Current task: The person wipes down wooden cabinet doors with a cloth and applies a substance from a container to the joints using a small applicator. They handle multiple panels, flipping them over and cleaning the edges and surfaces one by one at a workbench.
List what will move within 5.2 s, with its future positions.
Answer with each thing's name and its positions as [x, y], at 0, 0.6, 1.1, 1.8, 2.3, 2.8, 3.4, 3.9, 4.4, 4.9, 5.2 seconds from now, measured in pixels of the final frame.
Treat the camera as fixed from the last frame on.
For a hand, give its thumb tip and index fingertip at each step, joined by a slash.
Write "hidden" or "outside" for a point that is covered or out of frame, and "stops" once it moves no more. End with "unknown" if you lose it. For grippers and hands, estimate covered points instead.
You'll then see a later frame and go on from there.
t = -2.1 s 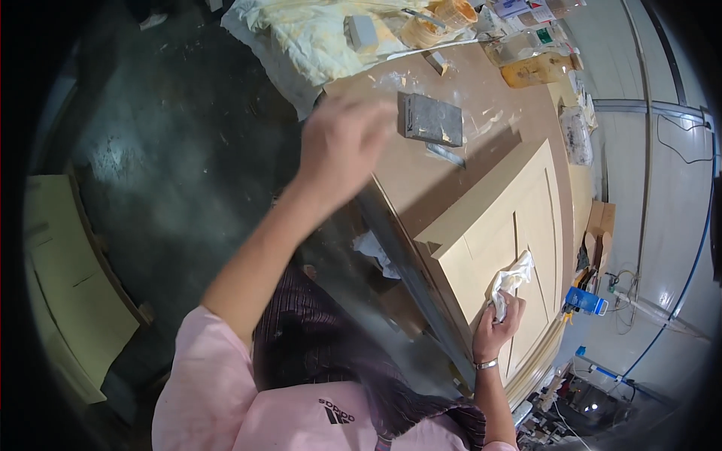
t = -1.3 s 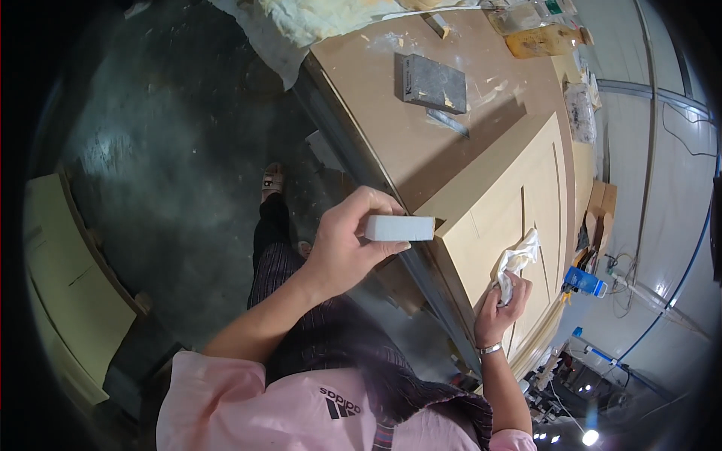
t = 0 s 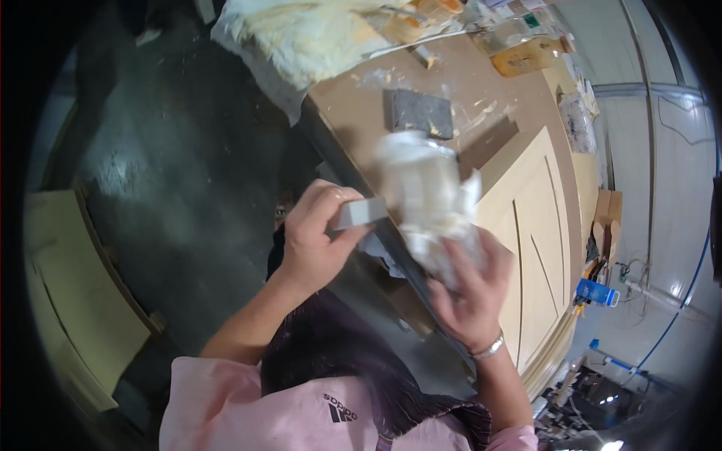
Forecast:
light gray sanding sponge: [359, 213] [344, 35] stops
white wiping cloth: [429, 203] [406, 213] [497, 201] [501, 187] [490, 308] stops
small metal putty applicator: [404, 12] [404, 12] [404, 12] [404, 12] [404, 12] [404, 16] [507, 140] [521, 179] [523, 180] [524, 177] [533, 172]
left hand: [365, 217]/[362, 198] [392, 137]/[405, 98] [477, 216]/[502, 220] [478, 207]/[498, 213] [412, 132]/[416, 129] [384, 10]/[386, 7] [486, 125]/[482, 130] [494, 162]/[508, 166] [494, 168]/[511, 173] [497, 167]/[513, 171] [510, 162]/[523, 164]
right hand: [441, 277]/[451, 241] [421, 240]/[420, 226] [468, 291]/[496, 269] [459, 286]/[489, 266] [497, 319]/[508, 306] stops

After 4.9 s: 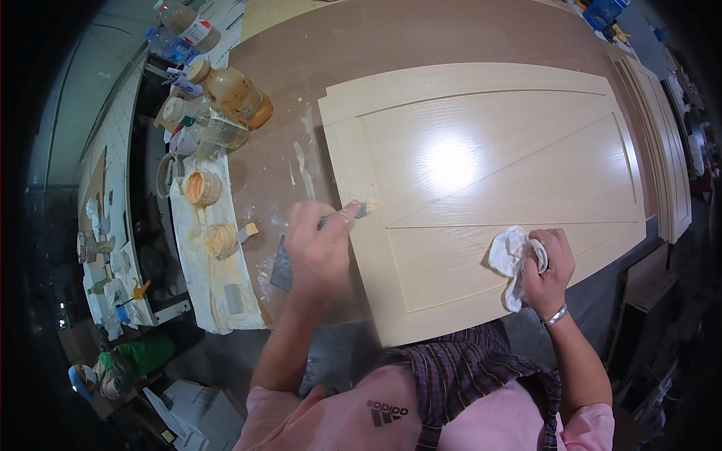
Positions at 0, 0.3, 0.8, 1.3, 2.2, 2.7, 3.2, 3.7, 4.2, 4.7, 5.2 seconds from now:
small metal putty applicator: [355, 212] [355, 191] [357, 190] [355, 187] [354, 193] [349, 187] [354, 194] [362, 164] [362, 181] [349, 179] [352, 190]
left hand: [348, 219]/[355, 204] [345, 199]/[349, 184] [340, 198]/[346, 182] [337, 193]/[346, 177] [331, 199]/[341, 184] [333, 198]/[343, 184] [336, 205]/[347, 189] [341, 162]/[346, 156] [338, 167]/[341, 165] [327, 184]/[337, 173] [332, 197]/[345, 185]

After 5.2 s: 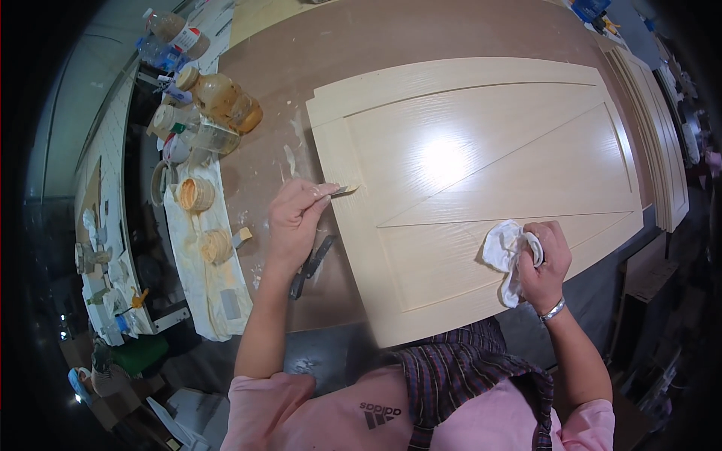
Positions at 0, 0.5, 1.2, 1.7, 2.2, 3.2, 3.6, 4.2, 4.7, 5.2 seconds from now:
white wiping cloth: [508, 255] [507, 254] [507, 254] [508, 253] [498, 254] [377, 163] [465, 120] [453, 138] [453, 139] [468, 151]
small metal putty applicator: [342, 191] [343, 187] [346, 191] [357, 183] [355, 172] [268, 247] [283, 236] [303, 149] [300, 141] [310, 136]
left hand: [323, 199]/[335, 186] [323, 197]/[332, 185] [329, 194]/[338, 185] [345, 171]/[349, 169] [340, 167]/[347, 158] [264, 251]/[265, 240] [285, 237]/[280, 218] [302, 159]/[298, 142] [293, 151]/[294, 133] [299, 143]/[304, 126]
right hand: [530, 249]/[528, 230] [530, 249]/[529, 230] [530, 249]/[529, 231] [530, 249]/[530, 229] [517, 250]/[520, 233] [399, 179]/[399, 173] [474, 135]/[464, 120] [478, 157]/[465, 141] [479, 159]/[465, 141] [484, 171]/[478, 156]

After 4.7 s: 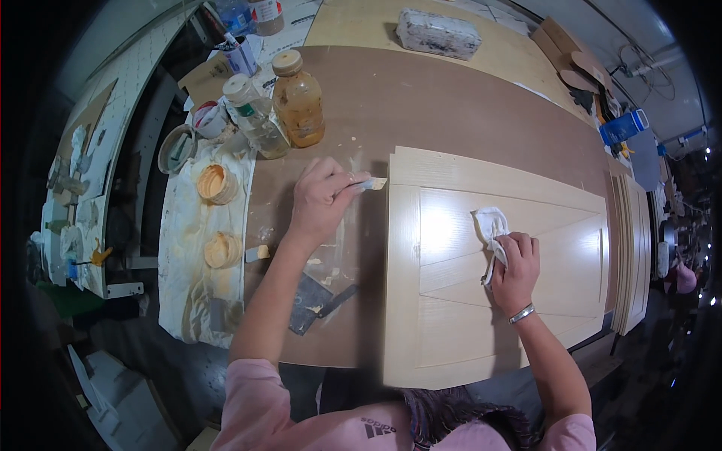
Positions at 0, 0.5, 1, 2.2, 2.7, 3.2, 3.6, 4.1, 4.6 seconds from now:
white wiping cloth: [491, 233] [498, 247] [496, 251] [497, 248] stops
small metal putty applicator: [367, 185] [381, 186] [379, 193] [382, 191] [384, 190] [401, 189] [408, 187] [413, 185] [420, 188]
left hand: [355, 190]/[366, 175] [366, 187]/[380, 175] [369, 191]/[384, 184] [371, 185]/[382, 185] [377, 185]/[388, 184] [390, 185]/[403, 178] [401, 184]/[413, 181] [406, 183]/[419, 180] [410, 182]/[421, 181]
right hand: [504, 256]/[501, 239] [505, 266]/[505, 254] stops

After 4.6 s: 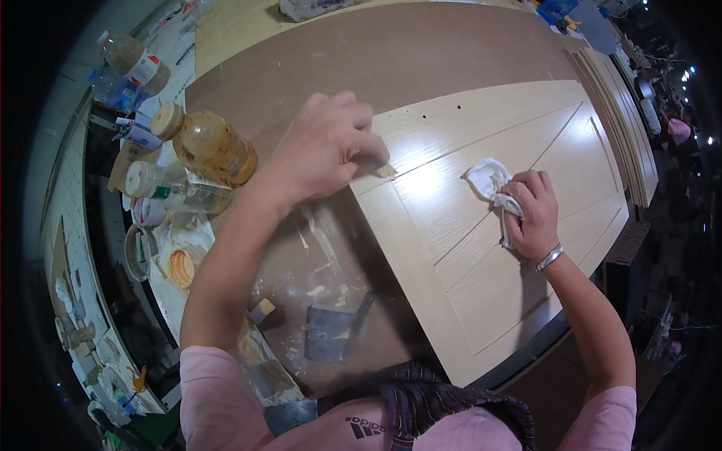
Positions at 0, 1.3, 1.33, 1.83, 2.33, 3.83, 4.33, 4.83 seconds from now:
white wiping cloth: [492, 185] [490, 178] [491, 177] [469, 192] [539, 253] [504, 304] [493, 299] [499, 297]
small metal putty applicator: [380, 168] [314, 192] [318, 200] [365, 354] [394, 380] [213, 334] [223, 313] [221, 318]
light wooden cabinet door: [504, 213] [504, 213] [504, 213] [504, 213] [504, 213] [503, 200] [496, 192] [495, 192]
left hand: [366, 167]/[378, 160] [309, 208]/[312, 186] [312, 217]/[315, 194] [362, 362]/[364, 346] [394, 387]/[390, 373] [205, 343]/[202, 342] [223, 316]/[223, 314] [217, 328]/[217, 323]
right hand: [512, 204]/[508, 192] [508, 196]/[506, 185] [509, 196]/[506, 186] [489, 207]/[487, 196] [549, 269]/[547, 260] [523, 324]/[510, 314] [513, 323]/[500, 310] [513, 322]/[502, 307]

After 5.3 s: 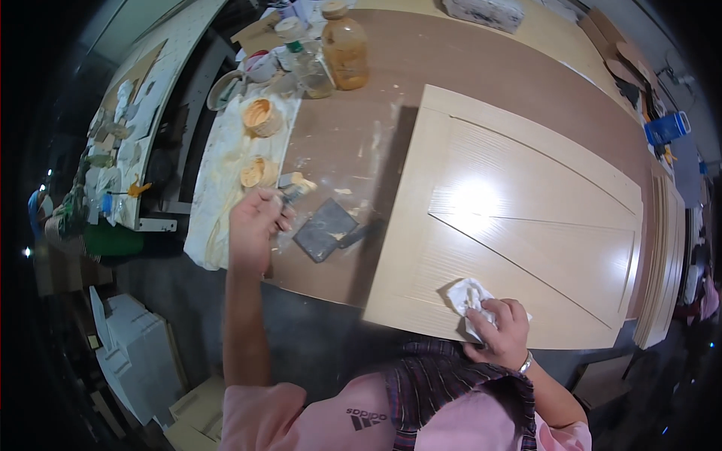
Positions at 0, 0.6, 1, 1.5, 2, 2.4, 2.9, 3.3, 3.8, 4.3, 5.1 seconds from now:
white wiping cloth: [472, 303] [461, 304] [461, 302] [461, 303] [461, 303] [461, 302] [471, 259] [453, 178] [438, 168] [403, 187] [446, 94]
small metal putty applicator: [291, 195] [411, 228] [412, 227] [413, 226] [415, 227] [414, 225] [376, 231] [410, 265] [241, 172] [242, 181] [242, 181]
left hand: [280, 200]/[285, 196] [395, 239]/[404, 228] [392, 239]/[402, 224] [393, 237]/[404, 223] [395, 235]/[404, 221] [394, 234]/[405, 220] [363, 247]/[374, 231] [391, 277]/[399, 264] [236, 176]/[237, 174] [414, 240]/[414, 183] [434, 117]/[452, 101]
right hand: [472, 340]/[471, 311] [467, 340]/[465, 314] [467, 340]/[463, 314] [467, 339]/[464, 313] [468, 340]/[465, 312] [468, 339]/[465, 312] [492, 277]/[487, 258] [464, 194]/[466, 184] [434, 184]/[451, 180] [412, 207]/[418, 178] [497, 318]/[511, 293]

